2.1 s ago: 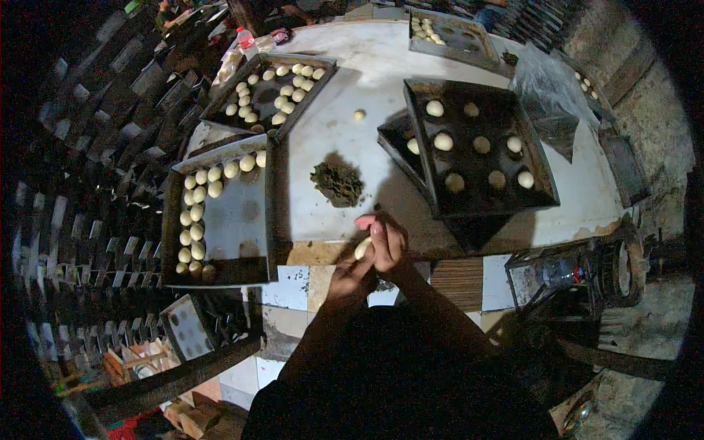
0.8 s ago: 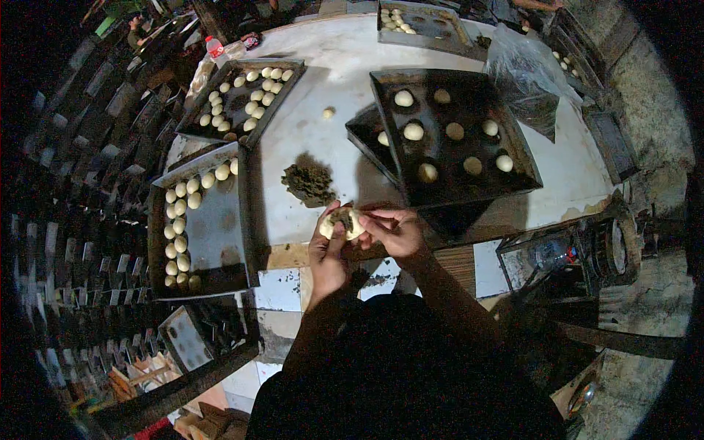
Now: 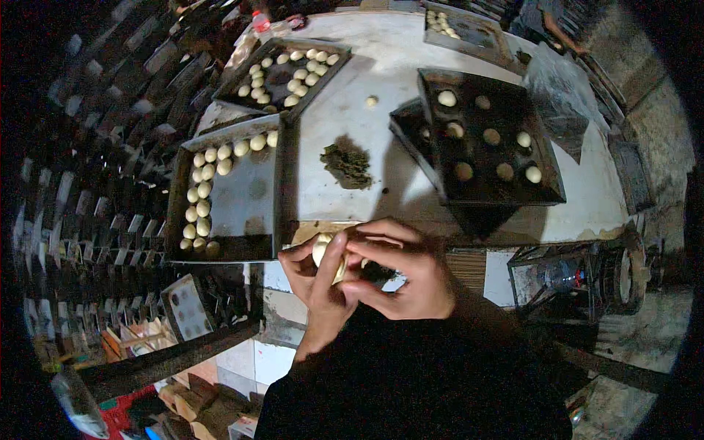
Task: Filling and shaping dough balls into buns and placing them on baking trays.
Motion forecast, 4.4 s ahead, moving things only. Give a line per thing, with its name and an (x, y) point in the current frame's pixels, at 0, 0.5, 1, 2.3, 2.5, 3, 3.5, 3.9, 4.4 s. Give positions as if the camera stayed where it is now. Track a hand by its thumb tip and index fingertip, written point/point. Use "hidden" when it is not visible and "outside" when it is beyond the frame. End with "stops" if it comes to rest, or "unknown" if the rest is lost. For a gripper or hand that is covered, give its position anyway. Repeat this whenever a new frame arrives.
pale dough ball: (328, 255) (322, 252) (402, 221) (509, 106) stops
left hand: (356, 265)/(332, 237) (270, 241)/(284, 226) (462, 182)/(435, 160) (308, 237)/(298, 225) (271, 233)/(263, 222) (370, 212)/(373, 206) (371, 205)/(374, 187) (395, 203)/(401, 191) (462, 186)/(461, 184)
right hand: (354, 281)/(353, 242) (295, 247)/(299, 217) (479, 181)/(470, 171) (382, 204)/(377, 191) (356, 203)/(352, 190) (384, 216)/(383, 201) (469, 159)/(467, 150) (497, 150)/(497, 141) (493, 194)/(491, 186)

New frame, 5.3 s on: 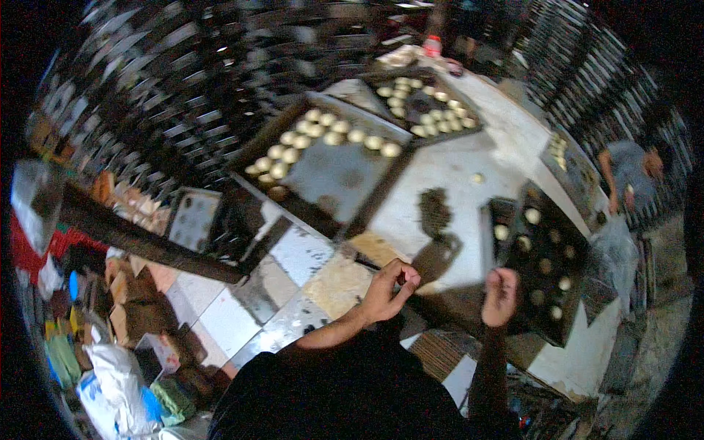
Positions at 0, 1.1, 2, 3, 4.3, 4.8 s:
metal baking tray: (194, 220) (186, 205) (179, 172) (543, 249) (551, 260) (551, 260)
pale dough ball: (301, 142) (301, 142) (301, 142) (301, 142) (400, 151) (483, 305)
left hand: (415, 279)/(413, 274) (120, 279)/(97, 282) (132, 262)/(107, 275) (460, 323)/(467, 283) (390, 169)/(383, 165) (447, 298)/(450, 278)
right hand: (488, 280)/(493, 275) (202, 210)/(203, 216) (199, 197)/(206, 191) (500, 357)/(511, 351) (493, 316)/(491, 306) (444, 317)/(461, 288)

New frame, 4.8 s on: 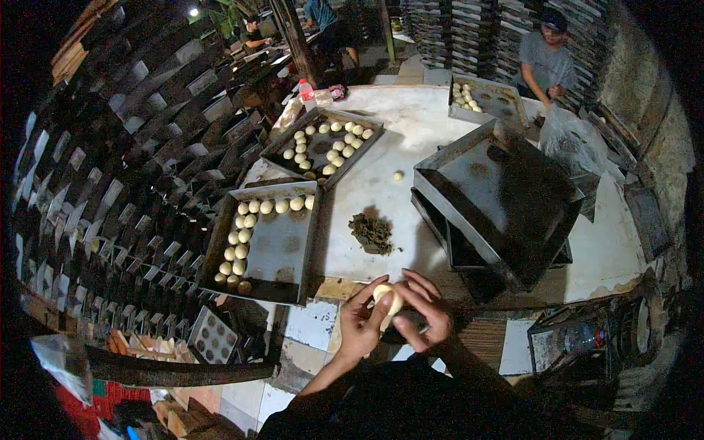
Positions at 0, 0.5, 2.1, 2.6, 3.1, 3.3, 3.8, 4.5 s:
pale dough ball: (386, 299) (254, 339) (313, 242) (195, 326) (184, 359) (207, 357) (385, 320) (477, 202)
left hand: (393, 302)/(389, 284) (292, 328)/(304, 329) (321, 250)/(320, 240) (219, 331)/(224, 308) (224, 362)/(207, 339) (214, 357)/(240, 350) (431, 341)/(414, 288) (454, 278)/(453, 255)
right hand: (396, 319)/(395, 288) (296, 305)/(295, 303) (340, 248)/(341, 242) (228, 327)/(226, 317) (214, 362)/(208, 350) (241, 358)/(239, 346) (407, 331)/(410, 322) (481, 214)/(478, 203)

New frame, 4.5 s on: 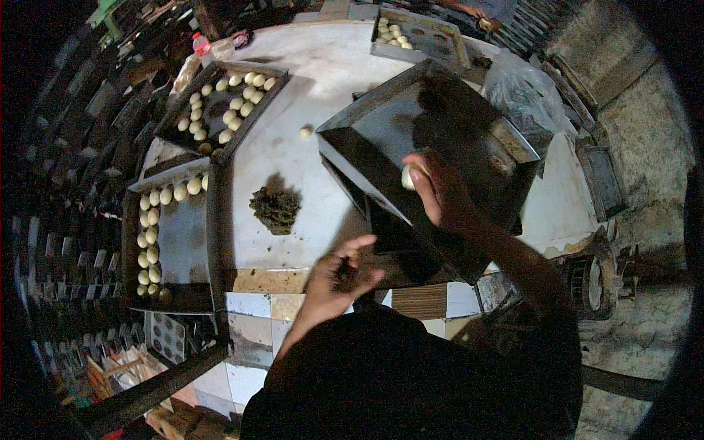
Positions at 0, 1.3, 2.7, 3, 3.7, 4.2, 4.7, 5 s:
pale dough ball: (180, 191) (306, 278) (233, 278) (253, 252) (207, 285) (177, 413) (208, 420) (313, 385)
left hand: (382, 280)/(379, 251) (303, 292)/(294, 259) (217, 285)/(222, 278) (242, 257)/(246, 253) (199, 301)/(192, 277) (175, 433)/(167, 402) (229, 430)/(200, 400) (340, 413)/(298, 369)
right hand: (418, 190)/(413, 173) (315, 318)/(305, 284) (309, 205)/(312, 195) (305, 203)/(307, 205) (213, 285)/(214, 281) (180, 416)/(172, 408) (222, 434)/(208, 428) (344, 398)/(338, 391)

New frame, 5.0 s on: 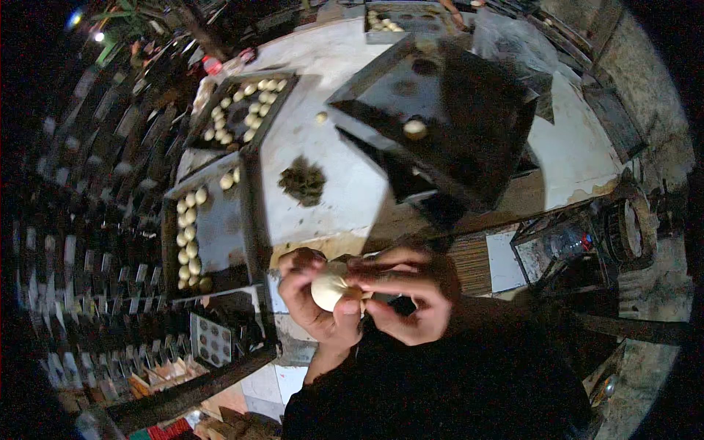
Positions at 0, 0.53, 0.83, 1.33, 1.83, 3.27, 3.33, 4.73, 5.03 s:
pale dough ball: (332, 288) (443, 203) (462, 144) (451, 106) stops
pale dough ball: (191, 250) (191, 250) (191, 250) (191, 250) (190, 258) (247, 324) (246, 316) (210, 278) (189, 350)
left hand: (356, 308)/(317, 268) (440, 204)/(439, 206) (460, 214)/(452, 187) (267, 270)/(259, 264) (195, 262)/(190, 262) (252, 318)/(264, 310) (251, 310)/(263, 304) (218, 278)/(223, 259) (232, 348)/(215, 329)
right hand: (366, 309)/(355, 285) (476, 201)/(470, 177) (469, 135)/(452, 131) (468, 98)/(461, 85) (414, 189)/(409, 177) (250, 288)/(252, 283) (263, 271)/(266, 266) (245, 271)/(244, 263) (219, 347)/(214, 335)

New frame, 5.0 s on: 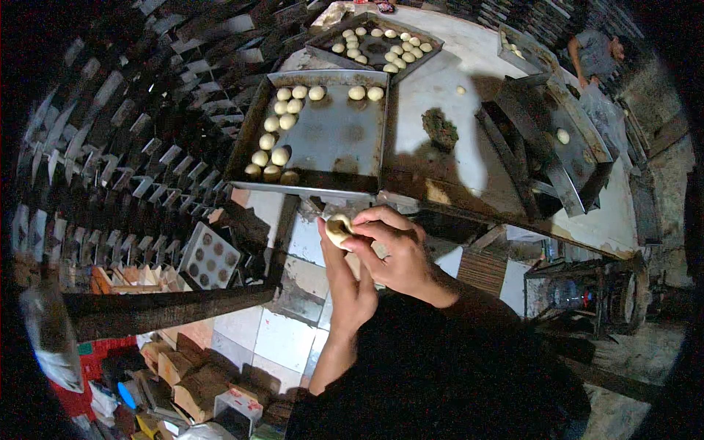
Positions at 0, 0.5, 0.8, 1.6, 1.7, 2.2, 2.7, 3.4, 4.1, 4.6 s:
pale dough ball: (339, 230) (367, 287) (510, 229) (591, 190) (582, 191) (563, 175) (565, 176) stops
pale dough ball: (289, 177) (289, 177) (289, 177) (289, 177) (289, 177) (289, 177) (289, 177) (484, 195) (381, 233) (409, 234)
left hand: (364, 254)/(339, 224) (390, 301)/(380, 275) (499, 263)/(466, 212) (587, 198)/(575, 185) (562, 203)/(561, 195) (530, 205)/(526, 180) (290, 195)/(271, 188) (522, 190)/(508, 145) (432, 227)/(431, 219) (409, 217)/(418, 215)
right hand: (351, 246)/(354, 227) (389, 288)/(390, 263) (492, 259)/(503, 236) (584, 218)/(585, 202) (586, 213)/(592, 195) (563, 194)/(560, 175) (574, 188)/(573, 174) (515, 190)/(509, 171) (435, 199)/(419, 192) (453, 179)/(449, 169)

